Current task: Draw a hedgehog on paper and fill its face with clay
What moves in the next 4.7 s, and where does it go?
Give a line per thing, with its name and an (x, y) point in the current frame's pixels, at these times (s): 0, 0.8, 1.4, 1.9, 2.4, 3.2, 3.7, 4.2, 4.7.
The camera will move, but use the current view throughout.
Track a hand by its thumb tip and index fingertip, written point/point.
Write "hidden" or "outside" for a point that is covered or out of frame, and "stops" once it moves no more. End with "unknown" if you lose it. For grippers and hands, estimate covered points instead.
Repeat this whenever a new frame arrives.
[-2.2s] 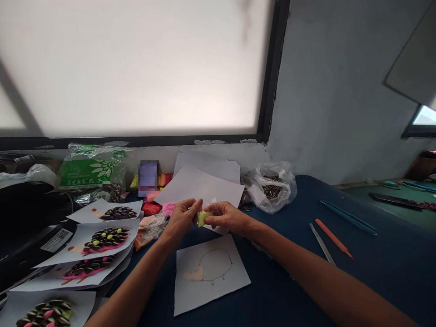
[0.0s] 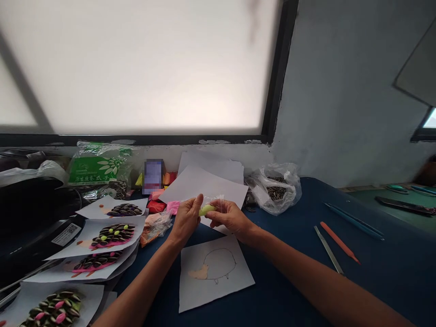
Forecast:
yellow-green clay: (206, 210) (206, 210) (208, 203) (206, 204) (210, 199) (204, 196) (208, 200) stops
small clear plastic clay wrapper: (211, 203) (212, 204) (210, 197) (209, 198) (214, 194) (212, 195) (213, 195) (212, 199) (210, 198)
left hand: (206, 192)/(202, 212) (206, 194)/(201, 214) (203, 193)/(204, 206) (202, 194)/(201, 209) (219, 204)/(213, 210) (215, 204)/(214, 215) (205, 193)/(204, 200) (207, 193)/(205, 203) (202, 191)/(202, 200)
right hand: (205, 213)/(206, 211) (205, 215)/(205, 212) (212, 203)/(204, 203) (217, 206)/(202, 205) (210, 203)/(204, 206) (209, 203)/(205, 205) (213, 199)/(205, 201) (209, 204)/(207, 206) (212, 201)/(208, 203)

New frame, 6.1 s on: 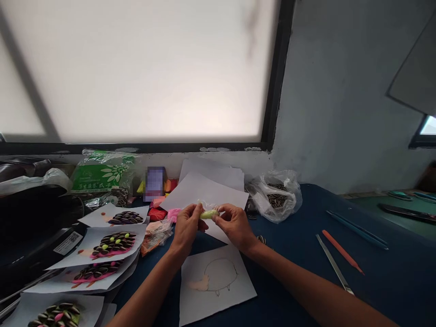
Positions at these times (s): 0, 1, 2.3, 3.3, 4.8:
yellow-green clay: (208, 214) (192, 209) (208, 217) (211, 223) (213, 226)
small clear plastic clay wrapper: (205, 208) (190, 201) (212, 211) (214, 218) (217, 222)
left hand: (207, 201)/(206, 212) (185, 204)/(188, 206) (209, 204)/(208, 214) (217, 208)/(214, 217) (215, 203)/(222, 211)
right hand: (211, 215)/(214, 218) (222, 196)/(222, 200) (222, 217)/(220, 214) (223, 224)/(217, 224) (222, 226)/(218, 230)

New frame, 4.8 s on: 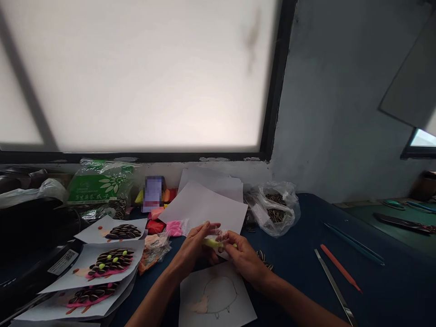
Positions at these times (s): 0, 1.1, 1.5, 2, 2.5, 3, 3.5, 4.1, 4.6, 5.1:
yellow-green clay: (212, 243) (210, 245) (210, 249) (211, 244) (210, 247) (211, 248) (212, 251) (201, 281) (213, 241) (218, 237)
small clear plastic clay wrapper: (216, 238) (217, 238) (215, 243) (216, 241) (214, 242) (215, 242) (214, 245) (197, 264) (213, 231) (213, 224)
left hand: (214, 218)/(221, 225) (215, 220)/(219, 225) (214, 223)/(219, 229) (215, 218)/(221, 226) (212, 216)/(218, 226) (214, 216)/(219, 225) (218, 219)/(220, 227) (209, 210)/(211, 217) (216, 215)/(206, 233) (208, 210)/(204, 231)
right hand: (221, 242)/(216, 247) (216, 244)/(208, 245) (216, 252)/(207, 237) (218, 242)/(209, 235) (216, 250)/(206, 238) (219, 253)/(205, 238) (218, 255)/(204, 242) (215, 285)/(187, 269) (218, 247)/(206, 233) (218, 235)/(212, 235)

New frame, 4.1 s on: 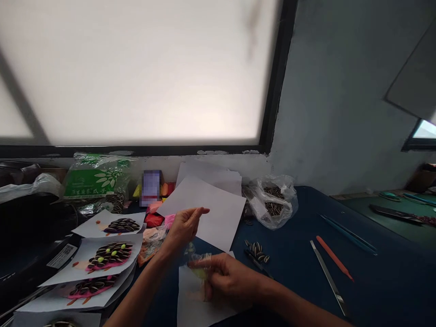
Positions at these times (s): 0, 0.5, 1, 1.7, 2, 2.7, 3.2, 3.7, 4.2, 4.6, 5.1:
yellow-green clay: (200, 272) (211, 234) (216, 231) (217, 231) (223, 227) (229, 244) (224, 254) (220, 242) (212, 245) (212, 246) (212, 249)
small clear plastic clay wrapper: (196, 257) (211, 225) (210, 219) (208, 220) (204, 214) (196, 235) (171, 249) (157, 243) stops
left hand: (206, 205)/(210, 211) (214, 209)/(204, 227) (206, 204)/(202, 225) (204, 203)/(210, 220) (196, 199)/(203, 210) (201, 207)/(200, 206) (166, 230)/(177, 217) (203, 229)/(205, 228) (215, 240)/(220, 244) (215, 245)/(222, 244) (214, 242)/(211, 249)
right hand: (212, 276)/(185, 261) (215, 240)/(204, 226) (215, 229)/(210, 229) (218, 228)/(221, 232) (224, 224)/(228, 229) (221, 230)/(219, 242) (212, 239)/(213, 245) (214, 241)/(208, 235) (204, 255)/(207, 243) (211, 251)/(212, 244) (209, 251)/(211, 252)

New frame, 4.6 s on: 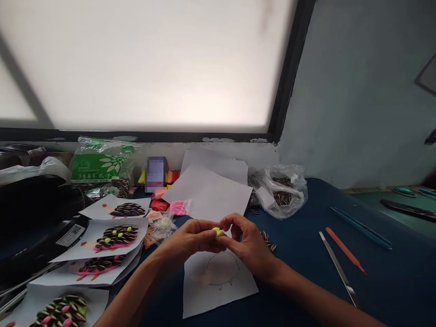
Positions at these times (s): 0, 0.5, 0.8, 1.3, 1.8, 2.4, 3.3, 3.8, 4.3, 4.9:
yellow-green clay: (219, 233) (219, 236) (214, 237) (218, 231) (220, 234) (221, 227) (217, 237) (210, 225) (190, 218) (190, 218)
left hand: (222, 231)/(229, 231) (221, 229)/(217, 236) (220, 225)/(215, 235) (227, 237)/(225, 234) (222, 229)/(223, 233) (223, 229)/(225, 228) (226, 223)/(221, 235) (216, 212)/(210, 222) (188, 211)/(190, 209) (189, 210)/(190, 210)
right hand: (218, 237)/(218, 231) (216, 237)/(218, 238) (217, 235)/(218, 235) (218, 231)/(218, 234) (221, 230)/(222, 232) (219, 229)/(225, 236) (220, 230)/(222, 242) (226, 225)/(226, 236) (214, 233)/(212, 230) (219, 221)/(215, 221)

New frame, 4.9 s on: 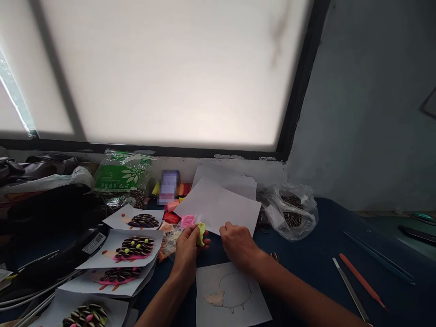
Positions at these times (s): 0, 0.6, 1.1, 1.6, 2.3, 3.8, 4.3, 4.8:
yellow-green clay: (201, 233) (201, 235) (201, 233) (201, 234) (211, 232) (220, 238) (222, 235) (220, 243)
blank white paper sheet: (219, 207) (227, 192) (229, 191) (227, 204) (222, 209) stops
left hand: (200, 226)/(201, 226) (199, 230)/(200, 224) (197, 228)/(201, 225) (198, 229)/(200, 223) (215, 224)/(213, 224) (223, 229)/(226, 236) (223, 231)/(228, 234) (228, 244)/(226, 226)
right hand: (229, 239)/(224, 238) (251, 214)/(250, 216) (254, 213)/(252, 215) (243, 225)/(240, 227) (247, 239)/(240, 243) (223, 243)/(217, 238) (223, 239)/(217, 234) (222, 240)/(217, 242)

